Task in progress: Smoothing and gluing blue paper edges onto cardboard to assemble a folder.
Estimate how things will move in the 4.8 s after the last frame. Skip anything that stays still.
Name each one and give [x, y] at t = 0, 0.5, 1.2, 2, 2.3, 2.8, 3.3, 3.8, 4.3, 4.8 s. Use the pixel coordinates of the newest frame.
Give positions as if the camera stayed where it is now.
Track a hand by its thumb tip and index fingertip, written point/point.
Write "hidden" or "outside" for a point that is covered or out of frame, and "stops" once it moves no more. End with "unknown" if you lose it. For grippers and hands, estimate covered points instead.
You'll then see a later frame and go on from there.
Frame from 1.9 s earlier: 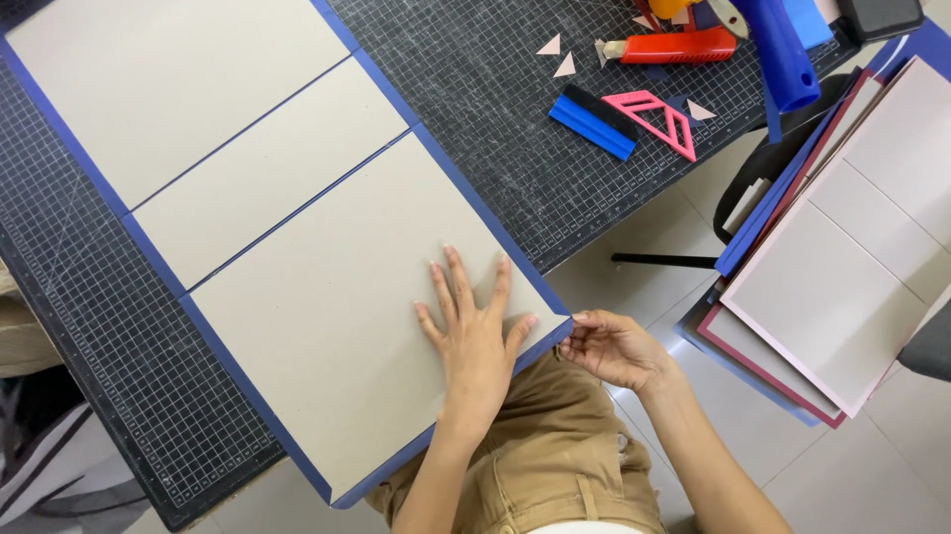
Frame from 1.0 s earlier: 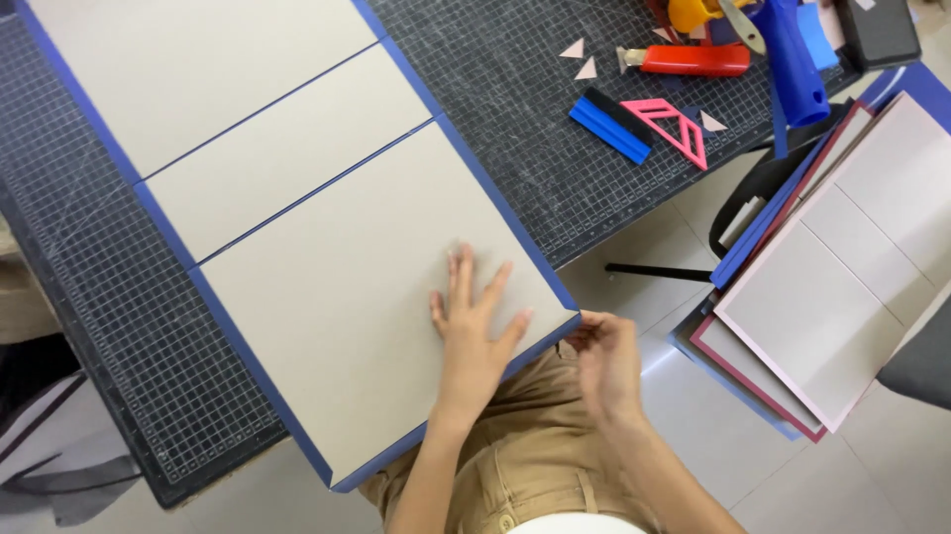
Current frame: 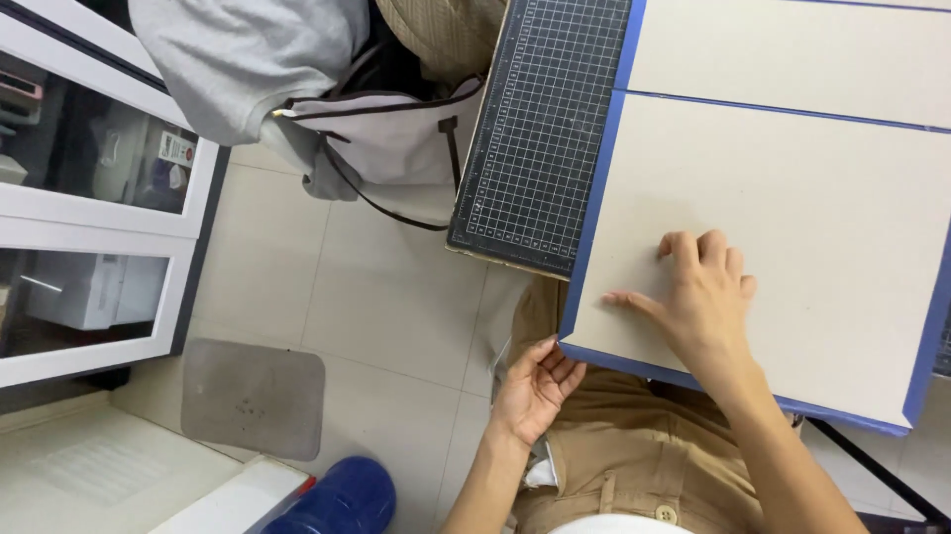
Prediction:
blue-edged cardboard folder cover: [780, 126] [785, 138] [788, 142] [797, 117] [804, 82] [818, 71] outside outside [939, 138] outside
blue and black squeegee: outside outside outside outside outside outside outside outside outside [947, 140]
left hand: [549, 344]/[559, 334] [553, 348]/[561, 340] [554, 349]/[559, 345] [560, 349]/[560, 348] [558, 349]/[546, 340] [540, 287]/[613, 271] [769, 174]/[743, 132] [821, 200]/[788, 185] [833, 229]/[814, 172] [810, 216]/[806, 196]
right hand: [609, 302]/[666, 256] [605, 301]/[664, 259] [606, 300]/[666, 259] [602, 302]/[663, 262] [598, 309]/[653, 259] outside outside unknown

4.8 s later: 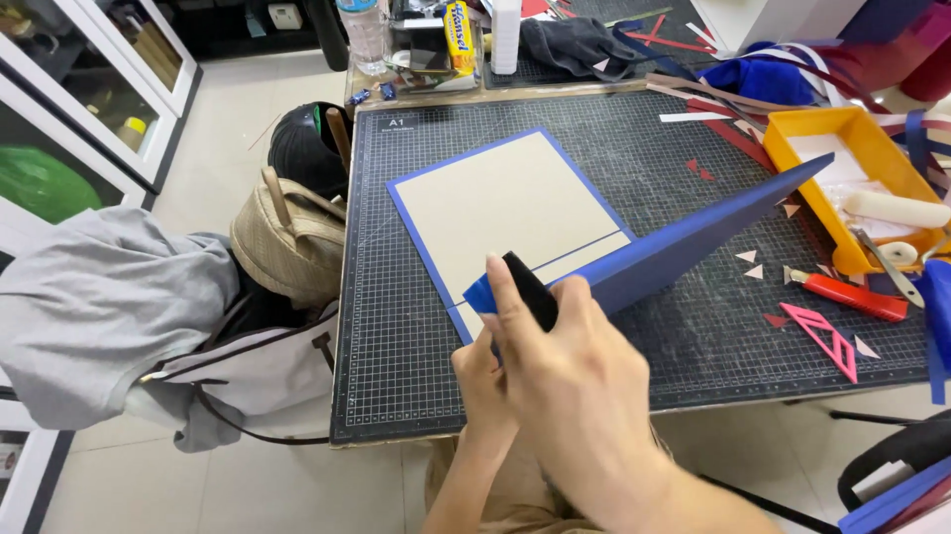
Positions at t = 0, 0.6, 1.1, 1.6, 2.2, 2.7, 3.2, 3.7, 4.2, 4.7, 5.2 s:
blue-edged cardboard folder cover: [557, 255] [558, 268] [571, 261] [543, 261] [548, 269] [533, 266] [536, 259] [510, 264] [500, 231] [533, 250] [532, 250]
blue and black squeegee: [508, 292] [654, 226] [776, 243] [735, 307] stops
left hand: [528, 334]/[522, 324] [534, 334]/[515, 316] [477, 322]/[461, 348] [553, 300]/[568, 279] [708, 236]/[725, 240] [735, 230]/[730, 250] [448, 280]/[460, 267] [405, 283]/[405, 287] [399, 273]/[392, 278] [366, 271]/[365, 276] [378, 273]/[370, 273]
right hand: [507, 321]/[511, 256] [626, 254]/[641, 196] [771, 246]/[784, 224] [695, 275]/[673, 254] [692, 268]/[678, 265] [758, 245]/[751, 233] [753, 241]/[746, 233] [627, 261]/[633, 270] [502, 272]/[494, 275] [716, 221]/[711, 209] [726, 266]/[739, 253]

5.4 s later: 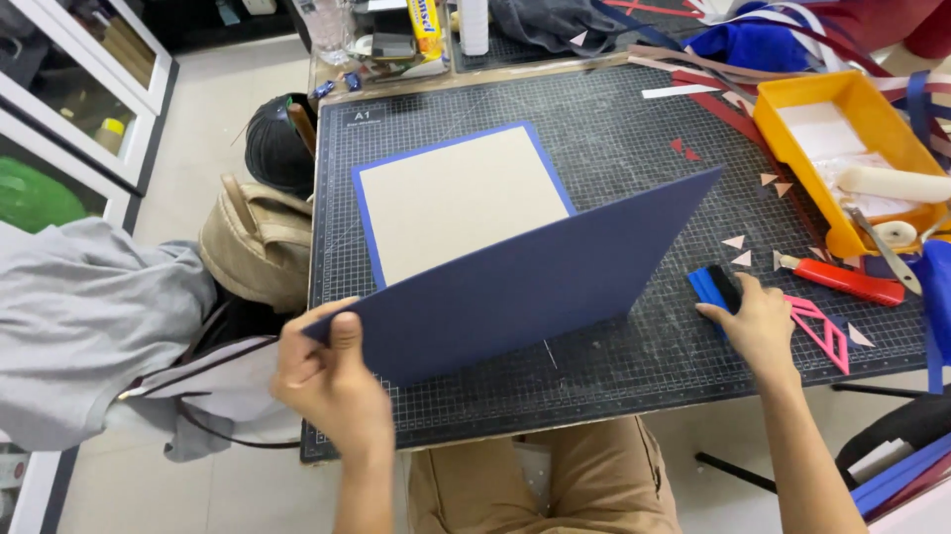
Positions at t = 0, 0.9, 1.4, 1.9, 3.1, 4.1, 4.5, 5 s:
blue-edged cardboard folder cover: [483, 267] [495, 274] [520, 279] [473, 331] [368, 325] [367, 338] [368, 335] [370, 326]
blue and black squeegee: [713, 292] [354, 366] [807, 109] [777, 238] [538, 182] [602, 284] [620, 314] [633, 307]
left hand: [344, 310]/[348, 307] [454, 344]/[461, 332] [478, 349]/[471, 332] [749, 468]/[758, 467] [532, 233]/[507, 206] stops
right hand: [700, 304]/[739, 275] [481, 301]/[458, 250] [791, 113]/[825, 65] [722, 266]/[721, 259] [543, 195]/[533, 168] [610, 292]/[596, 265] [629, 319]/[613, 292] [641, 324]/[626, 298]

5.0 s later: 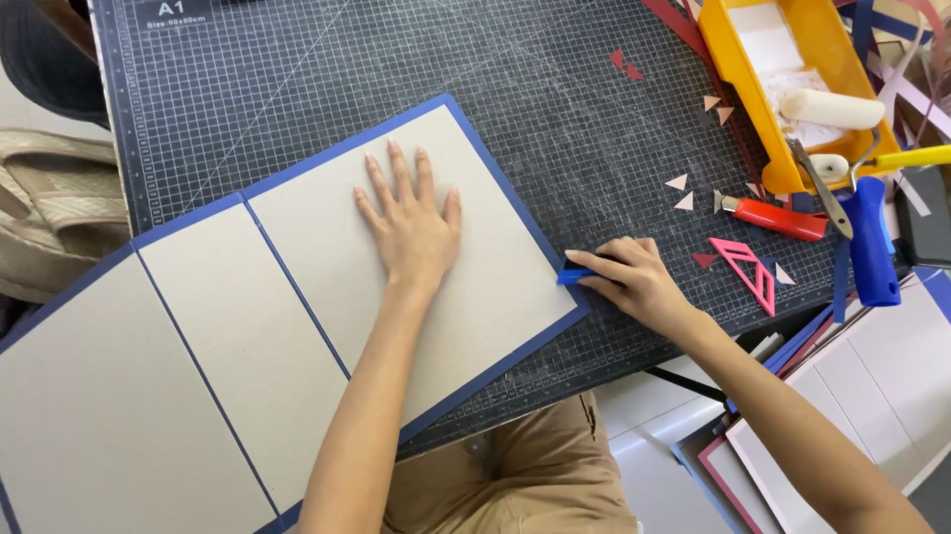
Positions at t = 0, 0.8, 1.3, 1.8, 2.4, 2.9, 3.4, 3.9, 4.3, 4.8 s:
blue-edged cardboard folder cover: [250, 341] [253, 342] [252, 343] [254, 343] [256, 345] [260, 346] [260, 346] [258, 337] [263, 351] [286, 338]
blue and black squeegee: [578, 273] [598, 295] [594, 300] [596, 305] [557, 253] [481, 134] [453, 70] [422, 84] [413, 72] [473, 196]
left hand: [453, 195]/[421, 156] [453, 195]/[421, 156] [454, 194]/[422, 157] [455, 194]/[422, 156] [454, 195]/[421, 157] [457, 195]/[422, 156] [456, 192]/[422, 153] [457, 192]/[423, 152] [458, 192]/[423, 152] [403, 195]/[386, 156]
right hand: [586, 288]/[570, 263] [608, 302]/[593, 282] [599, 306]/[586, 282] [599, 309]/[591, 280] [569, 265]/[552, 238] [486, 143]/[470, 113] [447, 94]/[431, 51] [424, 94]/[413, 54] [417, 88]/[406, 45] [464, 170]/[470, 163]

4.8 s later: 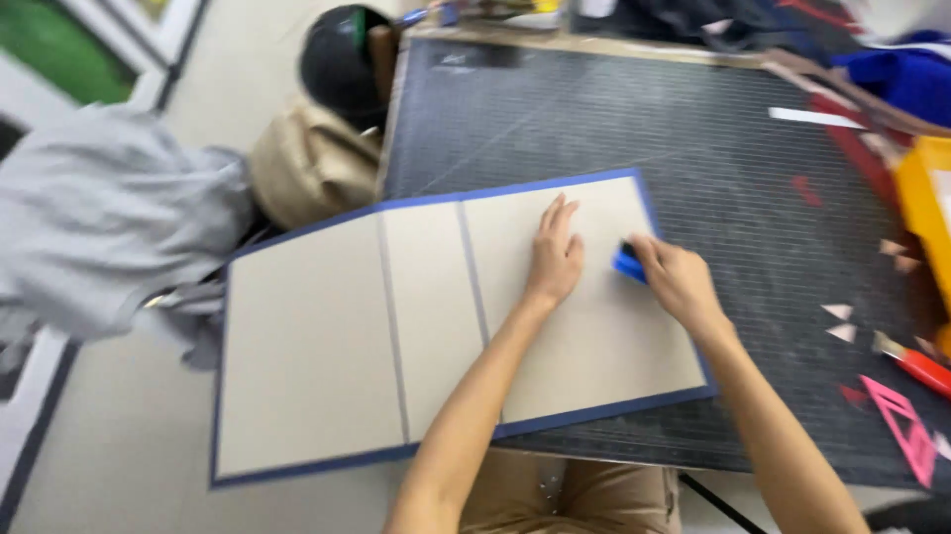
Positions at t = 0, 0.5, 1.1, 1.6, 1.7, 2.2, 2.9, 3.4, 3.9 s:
blue-edged cardboard folder cover: [438, 319] [435, 332] [641, 308] [624, 300] [622, 293] [619, 289] [616, 290] [639, 304] [667, 308]
blue and black squeegee: [632, 261] [643, 313] [499, 322] [425, 238] [427, 303] [418, 347] [416, 189] [598, 282] [810, 391]
left hand: [574, 241]/[572, 207] [213, 400]/[198, 386] [438, 351]/[383, 314] [464, 371]/[374, 335] [465, 375]/[373, 336] [453, 376]/[365, 338] [464, 365]/[363, 336] [428, 423]/[347, 370] [580, 428]/[574, 384]
right hand: [635, 237]/[636, 234] [644, 287]/[650, 273] [500, 336]/[490, 302] [433, 254]/[417, 226] [439, 307]/[420, 285] [431, 343]/[404, 331] [412, 195]/[404, 167] [427, 417]/[417, 411] [793, 399]/[834, 368]

